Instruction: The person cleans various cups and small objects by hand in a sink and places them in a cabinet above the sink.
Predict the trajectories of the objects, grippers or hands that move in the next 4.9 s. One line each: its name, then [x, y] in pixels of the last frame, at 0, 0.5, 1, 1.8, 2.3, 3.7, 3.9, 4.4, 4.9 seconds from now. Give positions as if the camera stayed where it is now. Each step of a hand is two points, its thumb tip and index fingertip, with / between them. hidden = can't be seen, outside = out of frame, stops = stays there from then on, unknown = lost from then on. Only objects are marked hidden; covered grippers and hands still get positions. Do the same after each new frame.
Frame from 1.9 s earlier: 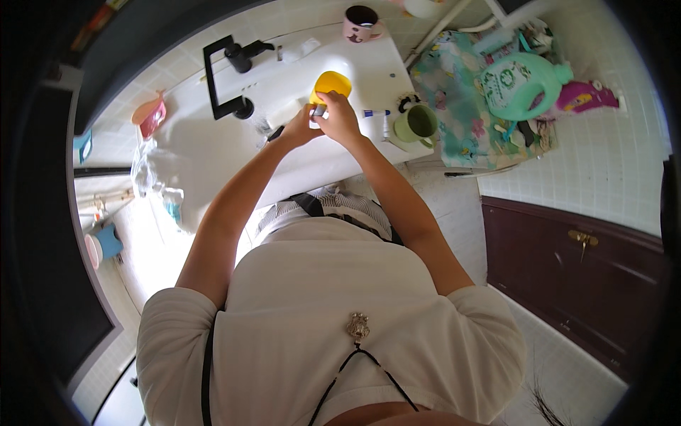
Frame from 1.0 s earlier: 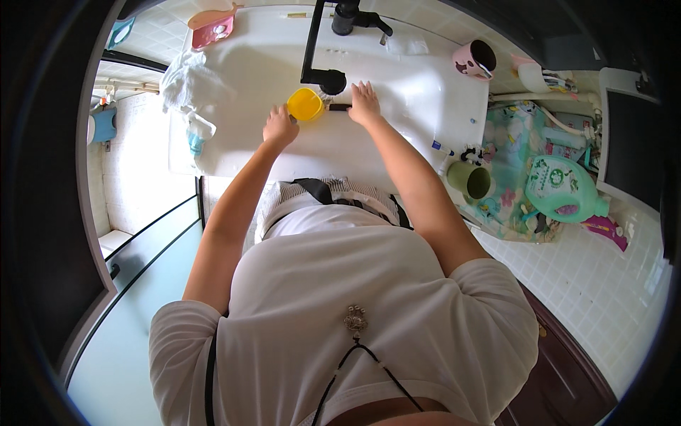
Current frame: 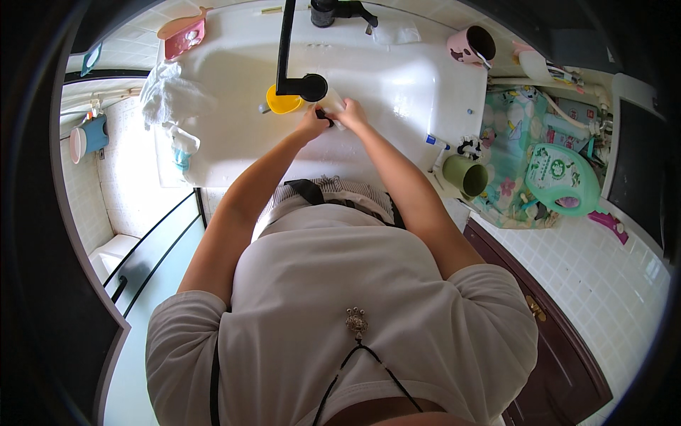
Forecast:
white soap bar: [333, 104] [335, 104] [314, 98] [281, 92] [206, 49] [187, 36] stops
left hand: [329, 121]/[322, 110] [319, 116]/[317, 112] [309, 77]/[314, 72] [285, 77]/[290, 73] [211, 40]/[208, 39] [316, 85]/[321, 86] [312, 81]/[316, 80] [316, 84]/[327, 81] [318, 78]/[332, 71]
right hand: [327, 116]/[341, 106] [335, 101]/[338, 97] [320, 71]/[313, 75] [325, 69]/[324, 70] [315, 62]/[312, 63] [323, 85]/[313, 82] [325, 89]/[316, 84] [328, 91]/[323, 87] [336, 93]/[326, 87]

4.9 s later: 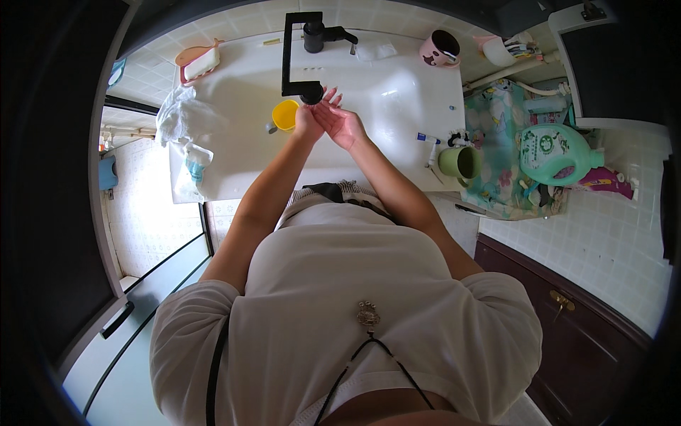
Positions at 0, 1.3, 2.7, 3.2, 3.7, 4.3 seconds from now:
left hand: [315, 96]/[327, 90] [311, 103]/[321, 97] [314, 104]/[321, 101] [313, 95]/[324, 90] [301, 95]/[320, 92] [299, 94]/[316, 90]
right hand: [332, 106]/[323, 102] [331, 104]/[322, 102] [336, 107]/[325, 102] [315, 93]/[315, 97] [312, 97]/[312, 99] [311, 95]/[309, 93]

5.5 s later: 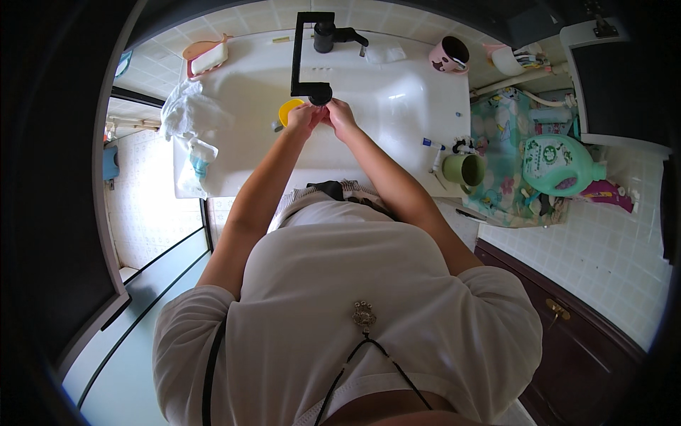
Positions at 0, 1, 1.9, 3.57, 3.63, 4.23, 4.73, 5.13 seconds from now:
yellow cup with gray handle: [289, 112] [289, 112] [317, 117] [333, 101] [334, 101] [323, 107] [326, 128] [367, 131]
left hand: [316, 105]/[316, 104] [316, 106]/[317, 101] [295, 106]/[301, 120] [312, 90]/[326, 90] [315, 92]/[319, 91] [330, 120]/[312, 90] [329, 110]/[334, 119] [365, 109]/[368, 121]
right hand: [323, 101]/[319, 103] [328, 95]/[322, 103] [313, 113]/[323, 106] [340, 93]/[336, 98] [345, 94]/[336, 100] [345, 110]/[333, 111] [343, 136]/[333, 145] [392, 119]/[384, 128]

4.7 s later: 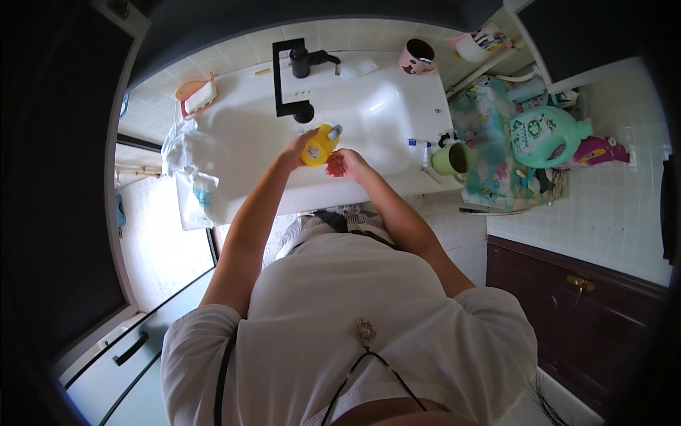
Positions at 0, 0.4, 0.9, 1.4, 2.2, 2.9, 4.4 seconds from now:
yellow cup with gray handle: [318, 146] [355, 143] [403, 77] outside outside outside outside
left hand: [319, 129]/[325, 138] [352, 124]/[357, 136] [407, 88]/[386, 51] outside [455, 1]/outside [449, 16]/outside [451, 156]/[449, 142]
right hand: [336, 152]/[327, 162] [377, 128]/[372, 138] [428, 81]/[426, 86] outside outside [467, 1]/outside [448, 166]/[471, 163]

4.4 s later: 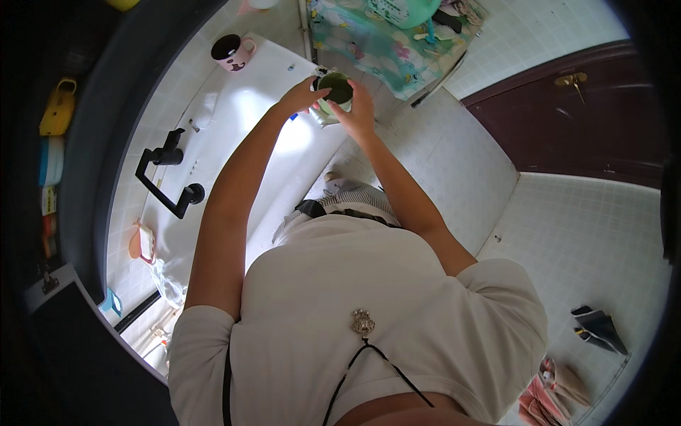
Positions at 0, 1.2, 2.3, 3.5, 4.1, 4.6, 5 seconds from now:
green mug: [333, 94] [247, 170] [219, 201] [221, 203] [221, 201] [220, 201] [214, 195]
left hand: [328, 92]/[319, 82] [241, 160]/[251, 168] [210, 191]/[219, 182] [212, 193]/[216, 193] [212, 196]/[222, 190] [212, 195]/[221, 185] [204, 191]/[212, 189]
right hand: [332, 104]/[348, 80] [257, 170]/[253, 136] [221, 196]/[211, 176] [215, 199]/[217, 183] [216, 185]/[218, 181] [211, 199]/[212, 181] [211, 174]/[216, 176]

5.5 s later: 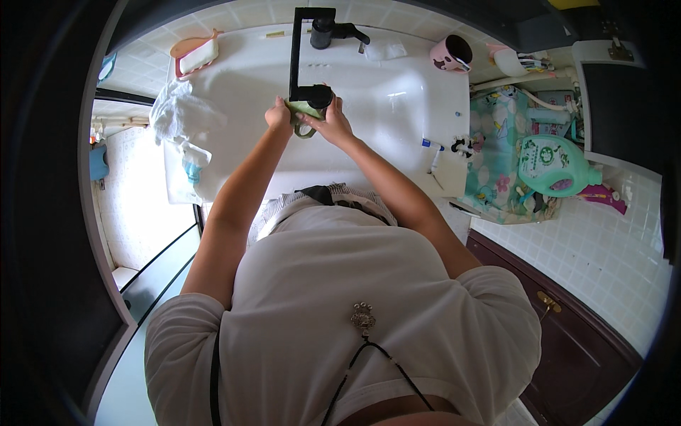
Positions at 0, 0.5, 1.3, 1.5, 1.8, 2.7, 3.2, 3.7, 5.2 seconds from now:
green mug: [306, 111] [313, 112] [330, 108] [329, 115] [321, 111] [313, 92] [304, 103] [317, 117] [313, 118]
left hand: [279, 94]/[287, 104] [298, 96]/[299, 101] [335, 119]/[327, 100] [333, 134]/[323, 107] [325, 126]/[309, 99] [298, 88]/[320, 93] [299, 93]/[300, 100] [301, 100]/[302, 112] [294, 108]/[308, 106]
right hand: [308, 112]/[330, 85] [329, 99]/[329, 107] [341, 110]/[318, 123] [339, 118]/[321, 123] [341, 120]/[329, 122] [309, 110]/[338, 84] [310, 108]/[329, 115] [333, 97]/[326, 122] [334, 108]/[313, 138]

